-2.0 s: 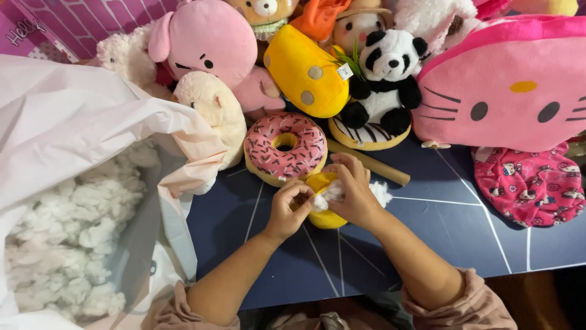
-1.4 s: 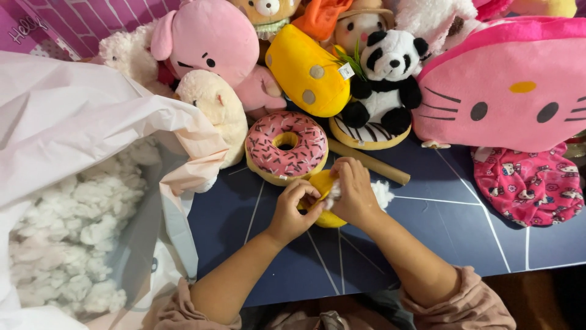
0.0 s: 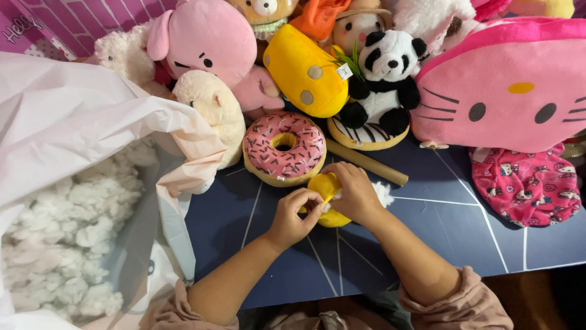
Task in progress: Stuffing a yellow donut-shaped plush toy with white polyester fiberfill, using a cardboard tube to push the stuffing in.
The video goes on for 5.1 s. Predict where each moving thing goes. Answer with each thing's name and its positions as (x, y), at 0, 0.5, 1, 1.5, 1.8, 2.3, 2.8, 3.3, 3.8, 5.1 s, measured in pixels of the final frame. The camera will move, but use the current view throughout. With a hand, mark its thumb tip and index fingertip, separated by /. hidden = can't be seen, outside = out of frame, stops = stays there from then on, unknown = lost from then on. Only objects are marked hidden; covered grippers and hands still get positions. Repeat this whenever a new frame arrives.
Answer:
left hand: (322, 204)/(322, 202) (313, 205)/(315, 192) (317, 203)/(313, 191) (320, 206)/(315, 193) (323, 208)/(320, 202) (338, 227)/(327, 195) (315, 203)/(317, 188) (315, 207)/(321, 199) (313, 204)/(316, 197) (320, 203)/(321, 198)
right hand: (331, 204)/(324, 172) (331, 217)/(333, 181) (317, 212)/(313, 207) (325, 203)/(326, 203) (325, 211)/(326, 166) (331, 210)/(327, 172) (326, 207)/(324, 169) (327, 208)/(318, 176) (323, 205)/(323, 167) (324, 206)/(333, 173)

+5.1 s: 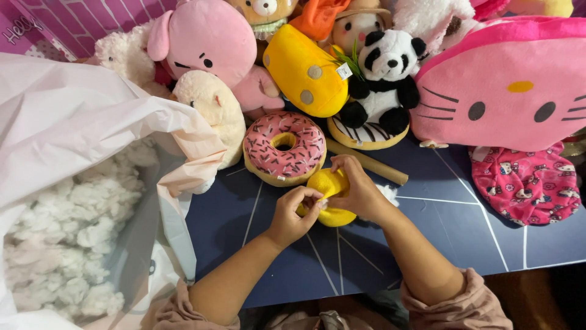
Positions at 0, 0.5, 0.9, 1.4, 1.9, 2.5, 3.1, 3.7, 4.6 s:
small yellow plush toy: (331, 197) (324, 205) (323, 204) (322, 205) (323, 203) (326, 201) stops
small clump of white fiberfill: (386, 195) (386, 195) (386, 195) (386, 195) (374, 200) (350, 179) (314, 211) (319, 201) (319, 199)
left hand: (320, 201)/(321, 196) (316, 205)/(312, 175) (310, 204)/(318, 178) (310, 203)/(320, 185) (305, 199)/(320, 179) (313, 196)/(316, 197) (314, 192)/(314, 189) (312, 190)/(310, 191) (314, 193)/(312, 195)
right hand: (324, 204)/(333, 172) (327, 208)/(319, 179) (323, 206)/(316, 176) (329, 207)/(319, 177) (363, 222)/(369, 181) (346, 175)/(338, 155) (321, 219)/(312, 203) (321, 208)/(315, 195) (323, 195)/(323, 198)

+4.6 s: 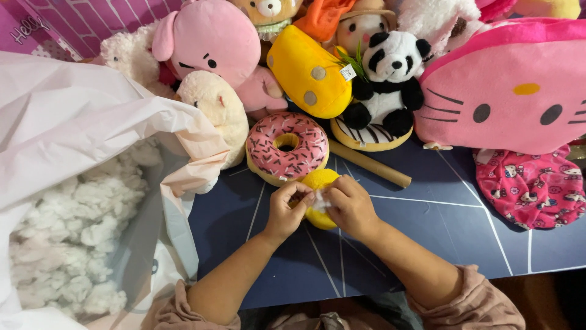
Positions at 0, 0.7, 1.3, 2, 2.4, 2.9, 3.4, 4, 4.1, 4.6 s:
small clump of white fiberfill: (318, 201) (319, 214) (314, 200) (320, 204) (316, 196) (313, 198) (315, 194) (317, 190) (315, 192) hidden
left hand: (314, 194)/(313, 196) (318, 195)/(316, 196) (312, 192)/(312, 193) (311, 190)/(311, 191) (310, 189)/(309, 190) (309, 188)/(309, 189) (312, 189)/(312, 191) (301, 183)/(301, 183) (301, 183)/(302, 183) (315, 191)/(315, 190)
right hand: (324, 196)/(324, 199) (304, 227)/(318, 214) (320, 201)/(316, 201) (314, 223)/(316, 207) (325, 201)/(320, 199) (305, 222)/(316, 207) (309, 226)/(313, 202) (322, 225)/(331, 193) (317, 223)/(322, 196) (312, 227)/(330, 213)

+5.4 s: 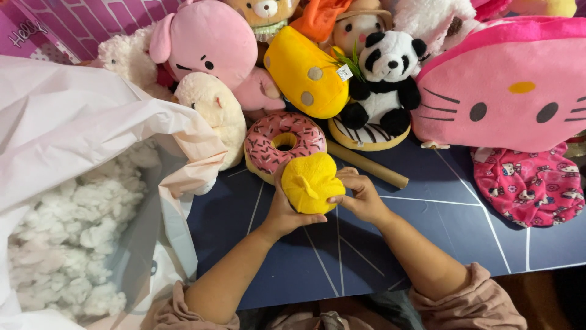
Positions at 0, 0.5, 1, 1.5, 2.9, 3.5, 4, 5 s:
small yellow plush toy: (312, 183) (321, 189) (319, 179) (323, 187) (314, 201) (321, 208) (322, 209) (317, 203)
left hand: (327, 222)/(288, 157) (325, 216)/(302, 164) (324, 210)/(288, 153) (328, 227)/(304, 164) (313, 215)/(300, 165) (326, 232)/(316, 174) (337, 228)/(319, 181) (322, 220)/(304, 172)
right hand: (326, 200)/(327, 193) (341, 176)/(332, 187) (339, 208)/(331, 166) (330, 207)/(333, 200) (326, 202)/(321, 167) (318, 220)/(317, 166) (312, 214)/(318, 179) (333, 200)/(333, 183)

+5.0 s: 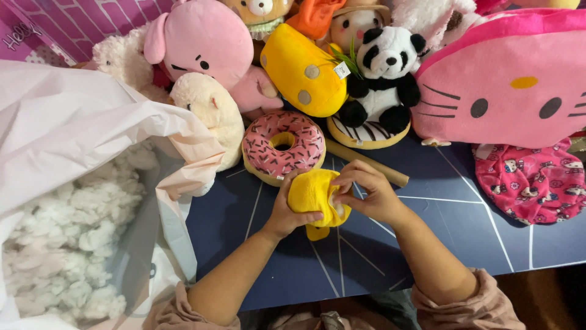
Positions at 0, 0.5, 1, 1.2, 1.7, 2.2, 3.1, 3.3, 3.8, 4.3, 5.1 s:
small yellow plush toy: (318, 200) (321, 213) (348, 178) (340, 182) (344, 186) (325, 194) stops
large handful of white fiberfill: hidden hidden hidden hidden hidden hidden hidden hidden hidden (164, 212) (128, 231)
left hand: (322, 218)/(304, 169) (325, 206)/(318, 180) (316, 195)/(315, 175) (285, 181)/(288, 169) (184, 200)/(180, 195) (99, 237)/(53, 229) (126, 215)/(103, 198) (137, 223)/(120, 201) (161, 272)/(155, 223) (173, 225)/(154, 213) (118, 235)/(115, 221)
right hand: (333, 197)/(333, 180) (321, 211)/(318, 181) (349, 183)/(342, 153) (344, 212)/(333, 159) (344, 189)/(344, 150) (210, 210)/(202, 201) (215, 185)/(212, 179) (214, 188)/(210, 181) (220, 190)/(216, 183) (232, 193)/(220, 187) (122, 245)/(121, 222)

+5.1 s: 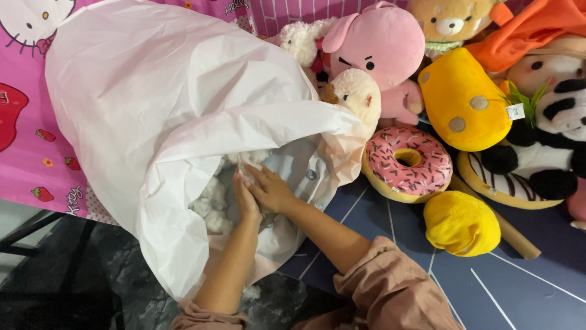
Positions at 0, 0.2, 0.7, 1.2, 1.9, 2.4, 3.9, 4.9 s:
small yellow plush toy: (461, 224) (461, 224) (461, 224) (461, 224) (461, 224) (533, 219) (520, 209) (516, 210)
large handful of white fiberfill: (245, 174) (251, 174) (318, 169) (547, 186) (585, 242) outside outside outside
tuft of white fiberfill: hidden hidden hidden hidden hidden hidden (531, 201) (504, 194)
left hand: (241, 173)/(240, 162) (248, 172)/(246, 158) (324, 177)/(319, 156) (539, 174)/(545, 154) (545, 210)/(559, 197) (477, 247)/(525, 210) (494, 234)/(490, 194) (470, 212)/(474, 203)
right hand: (243, 182)/(245, 165) (251, 182)/(246, 164) (315, 190)/(314, 161) (540, 188)/(566, 162) outside (584, 230)/(582, 211) (541, 197)/(542, 187) (500, 203)/(494, 182)

